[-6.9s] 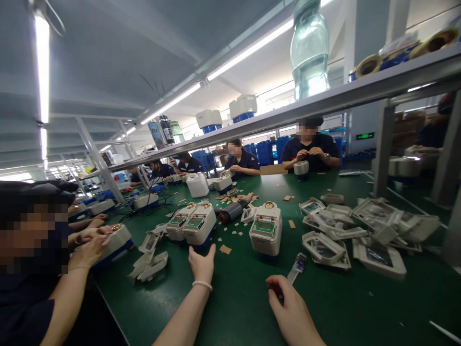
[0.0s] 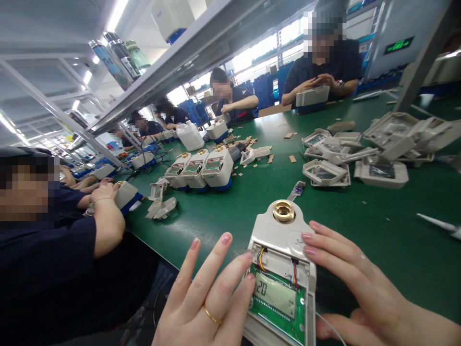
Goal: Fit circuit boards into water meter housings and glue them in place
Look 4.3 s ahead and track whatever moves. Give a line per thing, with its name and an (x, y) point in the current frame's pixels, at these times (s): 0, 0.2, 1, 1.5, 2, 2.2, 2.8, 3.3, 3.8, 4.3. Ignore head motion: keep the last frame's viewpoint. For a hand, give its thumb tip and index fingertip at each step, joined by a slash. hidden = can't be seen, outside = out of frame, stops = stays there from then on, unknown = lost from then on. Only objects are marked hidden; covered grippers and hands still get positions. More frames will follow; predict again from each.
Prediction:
white water meter with green circuit board: (279, 275) (281, 276) (281, 274) (280, 277) (270, 265) (260, 252) (261, 258) (265, 252) stops
left hand: (250, 305)/(255, 281) (267, 332)/(259, 296) (259, 313)/(274, 318) outside (271, 319)/(246, 269) (257, 311)/(238, 249) outside (221, 325)/(240, 324) (224, 306)/(242, 313) (229, 319)/(245, 313)
right hand: (317, 321)/(307, 254) (317, 320)/(308, 254) (318, 324)/(308, 255) (317, 323)/(307, 253) (301, 320)/(303, 254) (292, 286)/(290, 253) (277, 309)/(258, 311) (274, 307)/(260, 317) (270, 309)/(256, 318) (263, 315)/(253, 317)

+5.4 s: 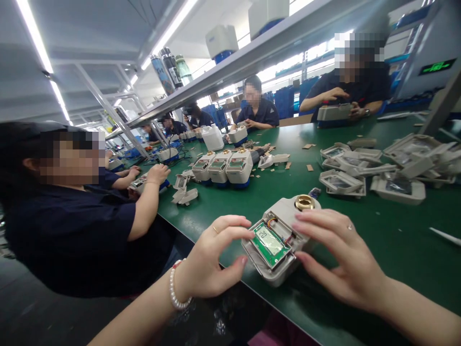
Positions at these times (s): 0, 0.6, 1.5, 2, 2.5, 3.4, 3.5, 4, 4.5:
left hand: (244, 258)/(257, 240) (273, 258)/(260, 212) (248, 258)/(248, 236) (256, 250)/(260, 252) (229, 176)/(226, 177) (218, 167)/(221, 158) (218, 169)/(223, 159) (215, 162)/(222, 156) (215, 165)/(224, 156)
right hand: (300, 252)/(294, 229) (298, 244)/(310, 197) (304, 247)/(305, 217) (294, 267)/(281, 263) (339, 227)/(335, 205) (234, 167)/(235, 161) (234, 166)/(235, 160) (235, 160)/(235, 154) (235, 161)/(235, 156)

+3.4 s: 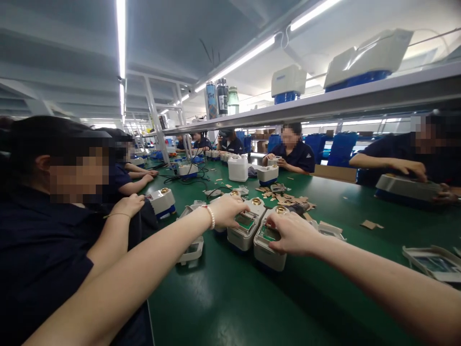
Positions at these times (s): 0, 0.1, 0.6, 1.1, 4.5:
right hand: (267, 240)/(270, 228) (267, 239)/(270, 227) (272, 231)/(271, 217) (272, 234)/(272, 221) unknown

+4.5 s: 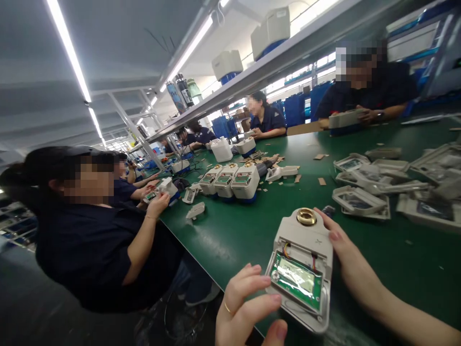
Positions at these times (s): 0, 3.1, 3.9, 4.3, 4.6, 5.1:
white water meter with green circuit board: (301, 267) (297, 260) (296, 262) (299, 262) (291, 261) (287, 258)
white glue tube with nozzle: hidden hidden outside outside (427, 260) (455, 288)
left hand: (275, 324)/(273, 304) (304, 319)/(293, 305) (298, 295)/(267, 249) (307, 302)/(251, 248) (307, 309)/(250, 252) (308, 308)/(256, 257)
right hand: (327, 228)/(315, 211) (313, 277)/(314, 214) outside outside outside/(420, 250) outside/(442, 268)

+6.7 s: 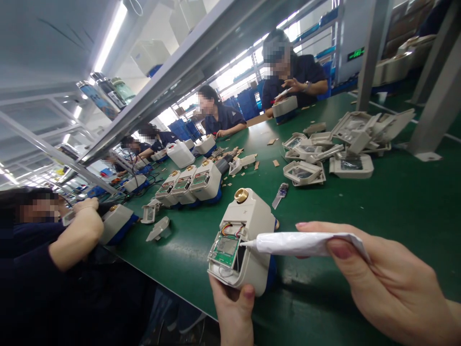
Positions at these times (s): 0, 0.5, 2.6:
white glue tube with nozzle: (306, 244) (306, 246) (310, 262)
right hand: (326, 245)/(300, 235) (326, 248)/(300, 234) (346, 280)/(310, 253)

